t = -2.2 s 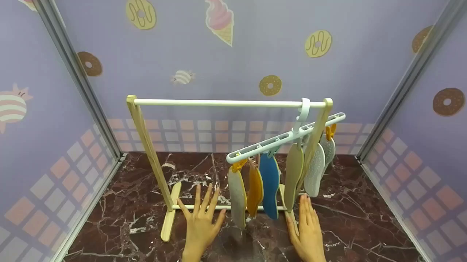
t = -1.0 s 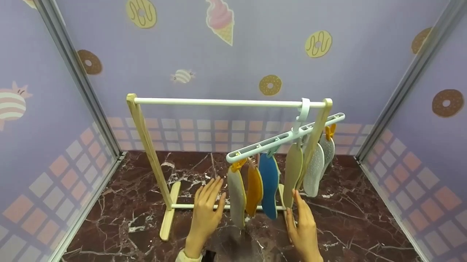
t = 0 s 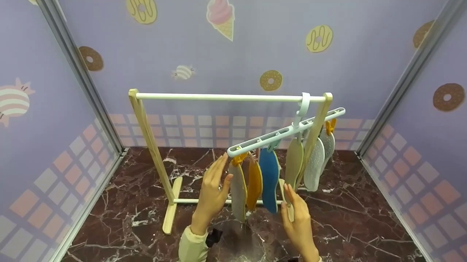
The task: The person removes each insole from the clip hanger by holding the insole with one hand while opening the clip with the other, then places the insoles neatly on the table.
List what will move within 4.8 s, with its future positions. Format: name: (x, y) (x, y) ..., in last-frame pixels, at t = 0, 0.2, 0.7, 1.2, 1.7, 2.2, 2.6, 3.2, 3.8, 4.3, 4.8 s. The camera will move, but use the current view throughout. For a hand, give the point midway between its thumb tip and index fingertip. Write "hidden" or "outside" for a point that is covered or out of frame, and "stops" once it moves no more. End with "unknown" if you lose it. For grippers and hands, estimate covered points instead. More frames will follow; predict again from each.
left hand: (227, 162) (228, 161) (231, 157) (235, 154) (236, 153) (238, 154) (240, 154) stops
right hand: (282, 191) (279, 192) (271, 195) (263, 193) (256, 195) (252, 195) (250, 195) (247, 195) stops

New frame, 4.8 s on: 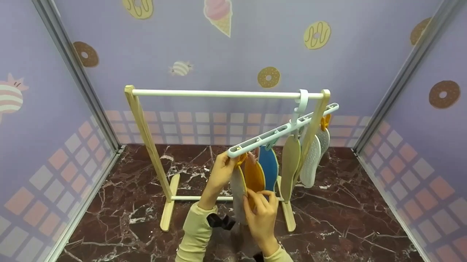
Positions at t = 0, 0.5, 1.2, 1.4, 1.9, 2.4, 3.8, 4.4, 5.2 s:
gray felt insole with yellow edge: (239, 194) (239, 195) (242, 196) (242, 196) (246, 197) (251, 197) (261, 201) (266, 202) (261, 209)
left hand: (240, 149) (240, 149) (240, 149) (240, 148) (239, 149) (238, 148) (230, 144) (230, 152) (223, 162)
right hand: (242, 190) (243, 191) (247, 193) (247, 193) (252, 194) (257, 194) (271, 197) (277, 196) (273, 200)

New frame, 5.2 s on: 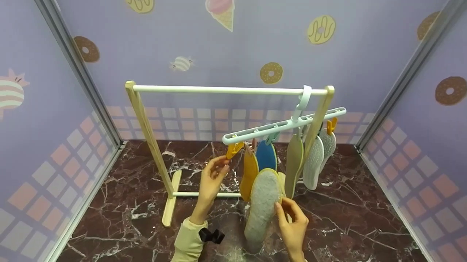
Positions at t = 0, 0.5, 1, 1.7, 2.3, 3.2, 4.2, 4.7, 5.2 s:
gray felt insole with yellow edge: (263, 207) (256, 210) (249, 213) (240, 214) (232, 216) (222, 216) (220, 223) (221, 226) (220, 227)
left hand: (225, 158) (212, 167) (208, 168) (207, 167) stops
right hand: (275, 198) (267, 201) (258, 204) (249, 205) (241, 205) (229, 203) (225, 210) stops

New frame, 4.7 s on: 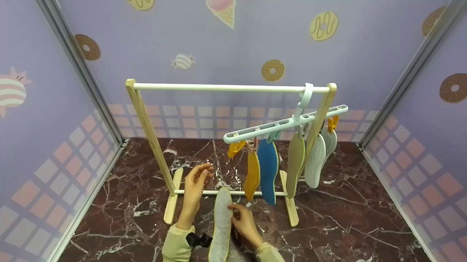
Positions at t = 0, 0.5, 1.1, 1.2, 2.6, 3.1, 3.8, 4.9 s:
gray felt insole with yellow edge: (222, 224) (221, 225) (221, 229) (221, 229) (222, 230) stops
left hand: (206, 164) (206, 164) (206, 163) (206, 164) (210, 159) (220, 153) (229, 152) (242, 146)

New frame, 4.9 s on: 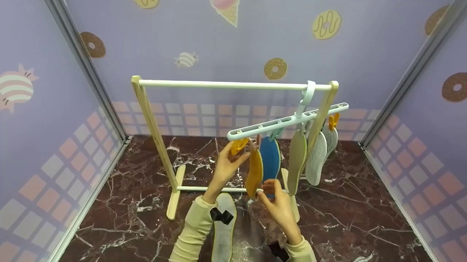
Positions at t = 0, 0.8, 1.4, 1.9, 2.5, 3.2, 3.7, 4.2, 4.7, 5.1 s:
left hand: (244, 143) (249, 140) (252, 139) (253, 137) (254, 136) (255, 137) stops

